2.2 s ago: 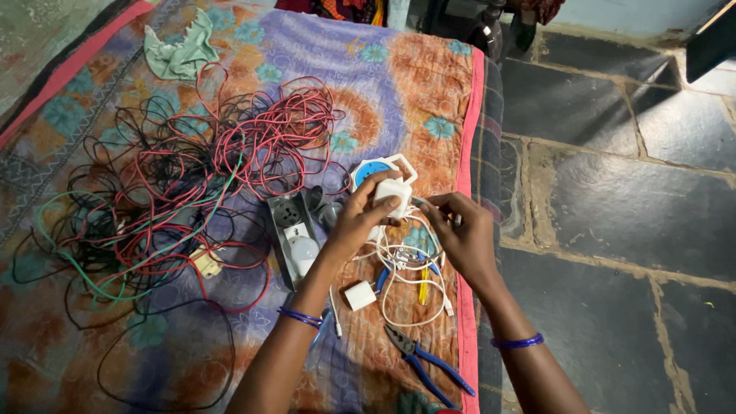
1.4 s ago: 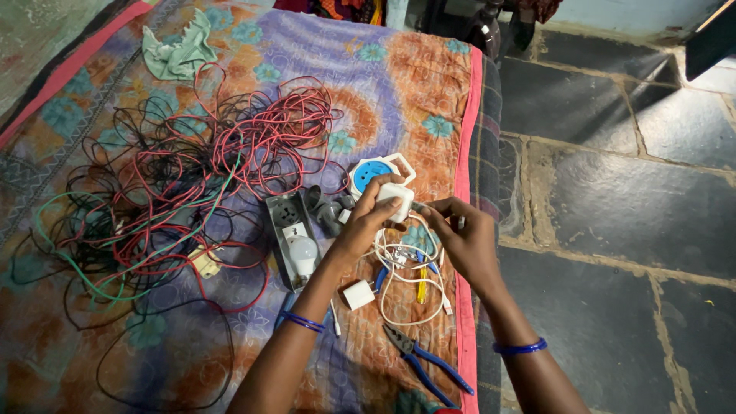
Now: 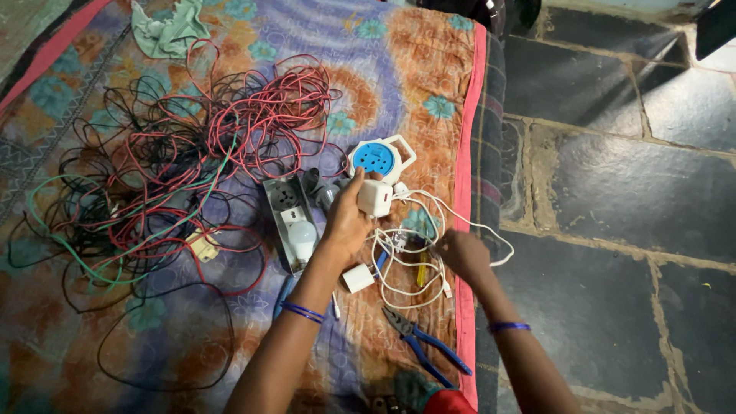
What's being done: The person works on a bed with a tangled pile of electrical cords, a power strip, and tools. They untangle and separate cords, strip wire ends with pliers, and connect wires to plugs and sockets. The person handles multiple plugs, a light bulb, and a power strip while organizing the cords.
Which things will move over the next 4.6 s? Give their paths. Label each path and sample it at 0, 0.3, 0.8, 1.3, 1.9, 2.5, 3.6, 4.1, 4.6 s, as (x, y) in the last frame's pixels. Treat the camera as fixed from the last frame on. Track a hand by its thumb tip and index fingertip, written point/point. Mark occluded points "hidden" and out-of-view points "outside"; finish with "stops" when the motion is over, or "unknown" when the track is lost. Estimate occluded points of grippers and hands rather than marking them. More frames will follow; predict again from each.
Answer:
rounded white charger adapter: (375, 198) (380, 205) (382, 205) (394, 209) (405, 214) (408, 209) (415, 222) (426, 228) (392, 230)
white cable with grey plug: (474, 225) (482, 224) (428, 216) (444, 229) (460, 212) (442, 224) (457, 236) (468, 229) (440, 218)
left hand: (357, 171)/(378, 180) (365, 176)/(384, 186) (366, 175)/(385, 184) (378, 179)/(395, 187) (391, 182)/(409, 195) (412, 194)/(415, 185) (445, 224)/(428, 209) (437, 239)/(447, 202) (421, 237)/(425, 217)
right hand: (437, 241)/(447, 243) (433, 253)/(446, 256) (433, 226)/(428, 230) (428, 233)/(431, 218) (430, 234)/(432, 221) (434, 225)/(446, 213) (449, 231)/(446, 224) (461, 216)/(457, 209) (443, 225)/(441, 211)

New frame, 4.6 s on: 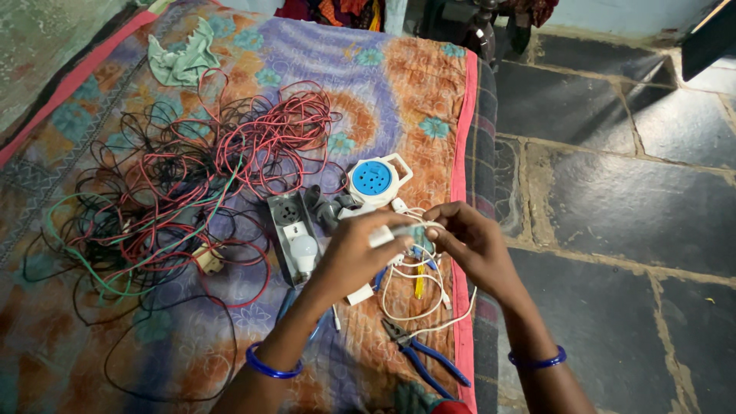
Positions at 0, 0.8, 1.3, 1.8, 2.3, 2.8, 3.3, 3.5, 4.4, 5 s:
rounded white charger adapter: (382, 237) (291, 223) (307, 236) (365, 279) (422, 316) (279, 248) (354, 282) (382, 295) (357, 313) (353, 290)
white cable with grey plug: (428, 225) (482, 194) (488, 193) (506, 209) (476, 207) (412, 170) (320, 178) (334, 211) (427, 218) (430, 190)
left hand: (410, 243)/(413, 224) (324, 211)/(317, 204) (342, 229)/(338, 223) (376, 282)/(375, 271) (441, 246)/(451, 256) (175, 158)/(199, 162) (321, 189)/(342, 185) (397, 213)/(405, 216) (380, 222)/(371, 266) (367, 197)/(373, 223)
right hand: (431, 232)/(429, 219) (570, 199)/(568, 194) (562, 190)/(557, 189) (564, 187)/(560, 186) (494, 209)/(493, 206) (575, 204)/(575, 202) (489, 219)/(488, 213) (429, 232)/(432, 224) (491, 199)/(482, 198) (496, 209)/(481, 228)

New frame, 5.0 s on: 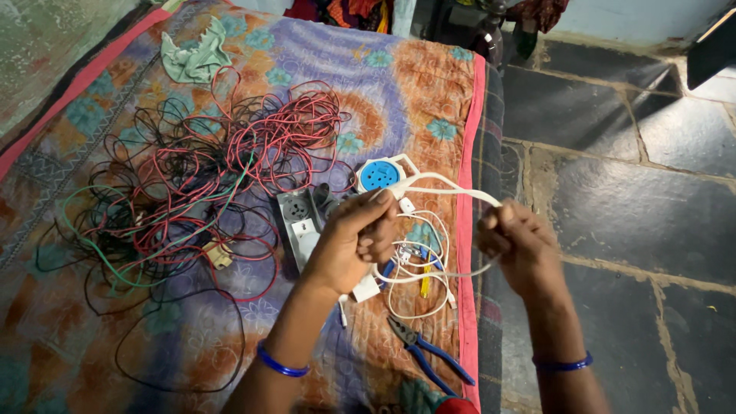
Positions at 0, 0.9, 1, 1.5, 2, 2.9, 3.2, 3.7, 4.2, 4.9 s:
rounded white charger adapter: (365, 287) (395, 262) (396, 262) (422, 268) (424, 287) (453, 224) (472, 232) (477, 219) (486, 163) (459, 184)
white cable with grey plug: (443, 190) (468, 190) (451, 182) (418, 207) (397, 218) (424, 192) (430, 190) (441, 190) (459, 130) (443, 149)
left hand: (381, 196)/(387, 221) (395, 227)/(404, 231) (371, 209)/(383, 217) (413, 209)/(415, 205) (366, 177)/(374, 162) (366, 202)/(364, 183) (378, 204)/(382, 205) (399, 163)/(408, 169) (412, 145)/(408, 145) (408, 186)/(408, 185)
right hand: (507, 210)/(491, 229) (544, 197)/(523, 219) (528, 197)/(518, 216) (436, 226)/(419, 218) (422, 248)/(392, 257) (472, 209)/(453, 204) (482, 214)/(462, 220) (484, 212)/(473, 211) (502, 161)/(492, 155) (474, 179)/(472, 184)

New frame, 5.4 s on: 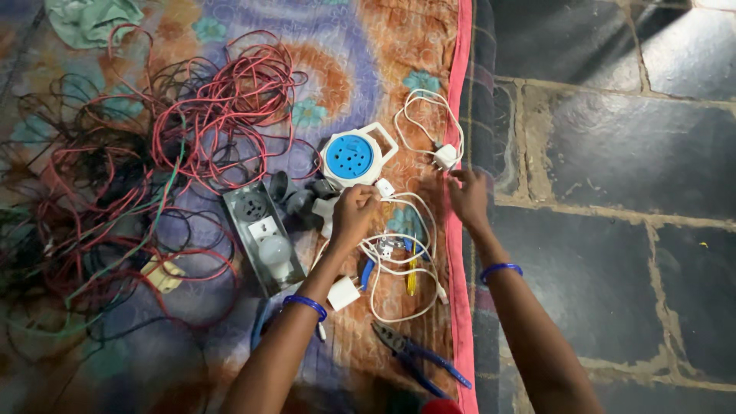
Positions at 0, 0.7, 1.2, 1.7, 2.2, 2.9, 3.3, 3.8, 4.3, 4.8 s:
all-white USB cable: (371, 239) (356, 252) (435, 172) (419, 257) (321, 230) (304, 235) (340, 222) (367, 255) (348, 351) (371, 385)
left hand: (377, 197)/(375, 193) (351, 234)/(351, 232) (331, 226)/(336, 223) (335, 230)/(351, 234) (208, 185)/(228, 188) outside outside/(47, 212) outside/(14, 229) (140, 214)/(185, 224) (272, 244)/(287, 259)
right hand: (450, 178)/(454, 173) (381, 252)/(384, 242) (513, 176)/(502, 185) (493, 203)/(467, 206) (408, 263)/(407, 258) (496, 224)/(495, 221) (585, 201)/(582, 200) (661, 239)/(654, 232) (518, 197)/(514, 213) (377, 262)/(382, 254)

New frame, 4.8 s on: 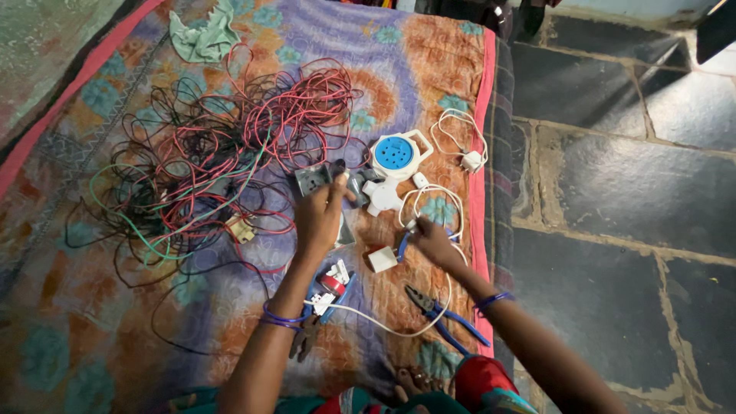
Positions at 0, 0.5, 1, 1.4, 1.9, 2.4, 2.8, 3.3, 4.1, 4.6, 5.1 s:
flat white charger adapter: (383, 259) (387, 263) (403, 195) (393, 194) (378, 187) (381, 188) (391, 190) (404, 188) (415, 181) (435, 161) (315, 112)
all-white USB cable: (403, 334) (394, 332) (404, 320) (399, 317) (391, 250) (398, 278) (393, 272) (392, 274) (405, 271) (416, 263) (386, 170)
left hand: (342, 181)/(348, 201) (350, 194)/(355, 180) (374, 190)/(382, 186) (379, 190)/(384, 181) (362, 174)/(370, 165) (364, 170)/(372, 163) (383, 175)/(384, 163) (401, 173)/(399, 162) (430, 179)/(425, 152) (419, 175)/(409, 144) (303, 105)/(309, 94)
right hand: (409, 236)/(414, 230) (386, 277)/(380, 248) (407, 217)/(411, 183) (398, 215)/(406, 186) (421, 208)/(411, 188) (421, 208)/(419, 198) (421, 215)/(418, 206) (424, 214)/(429, 213) (413, 215)/(412, 220) (441, 189)/(437, 195) (430, 203)/(432, 202)

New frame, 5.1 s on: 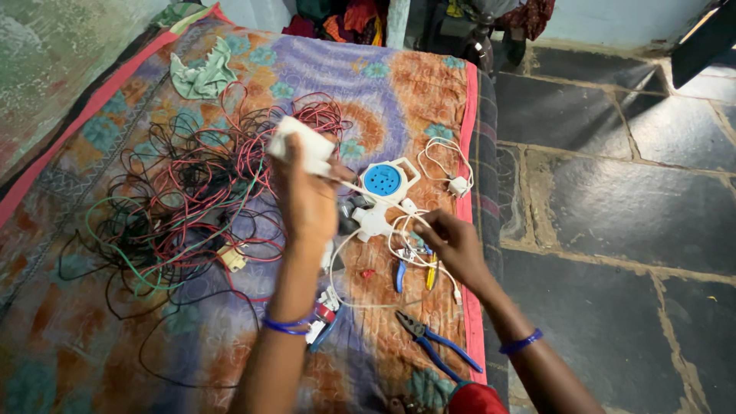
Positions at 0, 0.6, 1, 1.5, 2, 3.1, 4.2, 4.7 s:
flat white charger adapter: (302, 146) (411, 216) (404, 199) (256, 142) (415, 219) (262, 160) (385, 200) (365, 189)
all-white USB cable: (374, 198) (443, 182) (405, 184) (334, 194) (430, 199) (318, 197) (397, 213) (386, 200)
left hand: (291, 141)/(297, 130) (418, 208)/(421, 188) (427, 209)/(415, 186) (288, 129)/(253, 125) (433, 229)/(432, 200) (288, 149)/(254, 141) (391, 191)/(378, 172) (379, 179)/(347, 162)
right hand: (417, 228)/(419, 227) (451, 183)/(454, 174) (423, 211)/(420, 192) (412, 244)/(409, 224) (429, 206)/(437, 190) (391, 274)/(379, 248) (413, 237)/(407, 225) (389, 259)/(404, 206)

